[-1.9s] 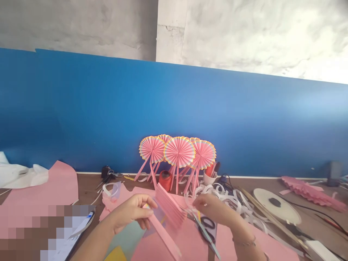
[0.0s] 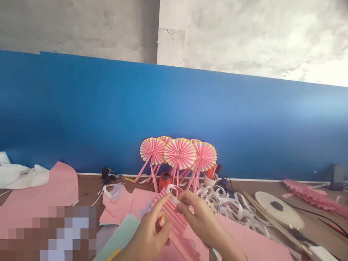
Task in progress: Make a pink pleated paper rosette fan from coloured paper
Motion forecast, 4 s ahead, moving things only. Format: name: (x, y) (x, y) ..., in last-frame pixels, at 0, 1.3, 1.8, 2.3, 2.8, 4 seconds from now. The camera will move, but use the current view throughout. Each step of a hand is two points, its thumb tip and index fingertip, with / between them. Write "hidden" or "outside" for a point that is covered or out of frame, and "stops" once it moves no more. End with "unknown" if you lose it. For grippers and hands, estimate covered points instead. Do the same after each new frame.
pink pleated paper with striped ends: (177, 241) (170, 206) (163, 214) (163, 216) (163, 214) (166, 202)
roll of white double-sided tape: (175, 193) hidden (179, 236) (179, 236) (178, 237) hidden
left hand: (174, 220)/(171, 195) (162, 203)/(162, 203) (167, 200)/(170, 209) (171, 203)/(174, 218) (171, 212)/(175, 218) (159, 200)/(164, 188)
right hand: (180, 203)/(180, 209) (186, 215)/(185, 222) (169, 211)/(173, 218) (168, 213)/(170, 221) (168, 214)/(170, 221) (176, 211)/(178, 213)

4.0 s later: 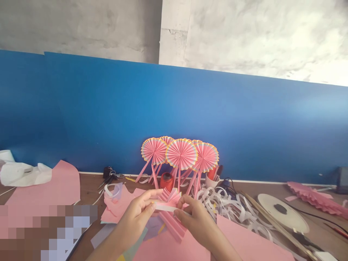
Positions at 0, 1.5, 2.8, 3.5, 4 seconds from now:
pink pleated paper with striped ends: (167, 203) (154, 197) (145, 204) (147, 195) (135, 200)
left hand: (160, 200)/(165, 189) (150, 196)/(153, 188) (155, 199)/(158, 200) (156, 195)/(162, 203) (162, 203)/(165, 199)
right hand: (177, 212)/(180, 214) (165, 209)/(168, 206) (165, 206)/(168, 209) (166, 207)/(168, 203) (167, 208)/(162, 205)

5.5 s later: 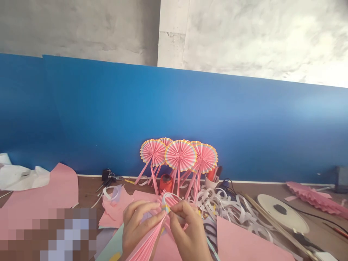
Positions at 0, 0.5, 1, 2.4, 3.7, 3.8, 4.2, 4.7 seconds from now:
pink pleated paper with striped ends: (150, 239) (147, 241) (142, 194) (170, 218) (173, 209) (169, 212) (165, 215) (165, 217)
roll of white double-sided tape: (172, 204) (166, 219) hidden (219, 228) stops
left hand: (158, 216)/(166, 212) (148, 217)/(155, 217) (159, 196)/(162, 204) (166, 202)/(161, 217) (161, 199)/(157, 213) (164, 202)/(159, 216) (167, 204)/(160, 219) (167, 207)/(162, 224)
right hand: (169, 212)/(171, 221) (176, 202)/(180, 215) (201, 211)/(200, 215) (169, 221)/(172, 231) (188, 198)/(185, 200) (178, 207)/(176, 214) (169, 214)/(171, 226) (169, 219)/(168, 228)

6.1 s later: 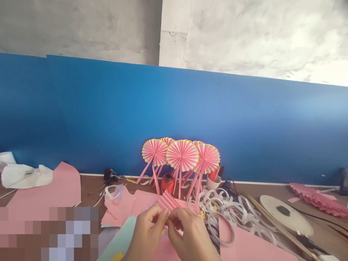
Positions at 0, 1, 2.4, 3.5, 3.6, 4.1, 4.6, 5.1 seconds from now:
pink pleated paper with striped ends: (166, 221) (157, 189) (153, 183) (165, 213) (166, 214) (168, 217) (169, 213) (170, 210)
pink pleated paper with striped ends: (169, 202) (169, 202) (165, 215) (168, 220) (170, 221) (173, 229) (172, 224) (171, 221)
left hand: (168, 208)/(161, 226) (142, 180)/(142, 190) (137, 178)/(137, 186) (167, 208)/(167, 221) (169, 208)/(168, 224) (169, 208)/(167, 228) (172, 212)/(171, 223) (169, 207)/(173, 220)
right hand: (173, 221)/(170, 228) (216, 188)/(214, 194) (175, 219)/(168, 219) (172, 219)/(168, 224) (172, 220)/(170, 227) (175, 229)/(174, 233) (175, 224)/(167, 224) (173, 224)/(173, 228)

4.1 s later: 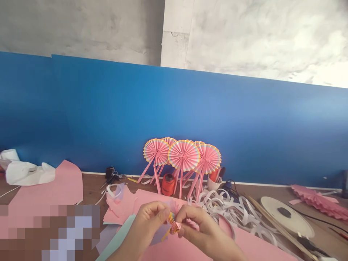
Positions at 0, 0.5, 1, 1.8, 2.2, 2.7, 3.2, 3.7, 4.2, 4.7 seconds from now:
pink pleated paper with striped ends: (170, 216) (171, 212) (172, 209) (174, 215) (173, 219) (170, 218) (175, 212) (181, 205) stops
pink pleated paper with striped ends: (176, 227) (176, 221) (175, 218) (177, 220) (177, 222) (174, 220) (182, 219) (187, 217) (187, 221) (187, 221)
left hand: (170, 207)/(169, 227) (174, 211)/(172, 221) (171, 206)/(174, 218) (171, 215)/(175, 227) (175, 235)/(173, 227) (170, 221)/(169, 228) (165, 222)/(170, 226) (159, 217)/(163, 211) (160, 224)/(164, 220) (160, 221)/(160, 225)
right hand: (176, 227)/(176, 231) (176, 223)/(169, 222) (175, 223)/(174, 226) (176, 224)/(175, 226) (175, 226)/(175, 229) (170, 225)/(171, 232) (175, 224)/(180, 240) (185, 220)/(190, 235) (184, 220)/(198, 243) (186, 220)/(194, 239)

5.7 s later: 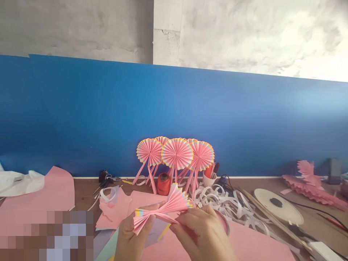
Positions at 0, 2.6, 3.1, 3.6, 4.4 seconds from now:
pink pleated paper with striped ends: (164, 207) (151, 207) (148, 197) (157, 201) (159, 203)
pink pleated paper with striped ends: (166, 217) (161, 214) (157, 205) (163, 211) (159, 215)
left hand: (154, 213)/(159, 206) (159, 208)/(158, 205) (153, 198)/(157, 201) (160, 200)/(162, 200) (157, 196)/(164, 206)
right hand: (175, 222)/(179, 238) (168, 227)/(161, 200) (171, 211)/(172, 218) (166, 219)/(165, 211) (163, 219)/(160, 226)

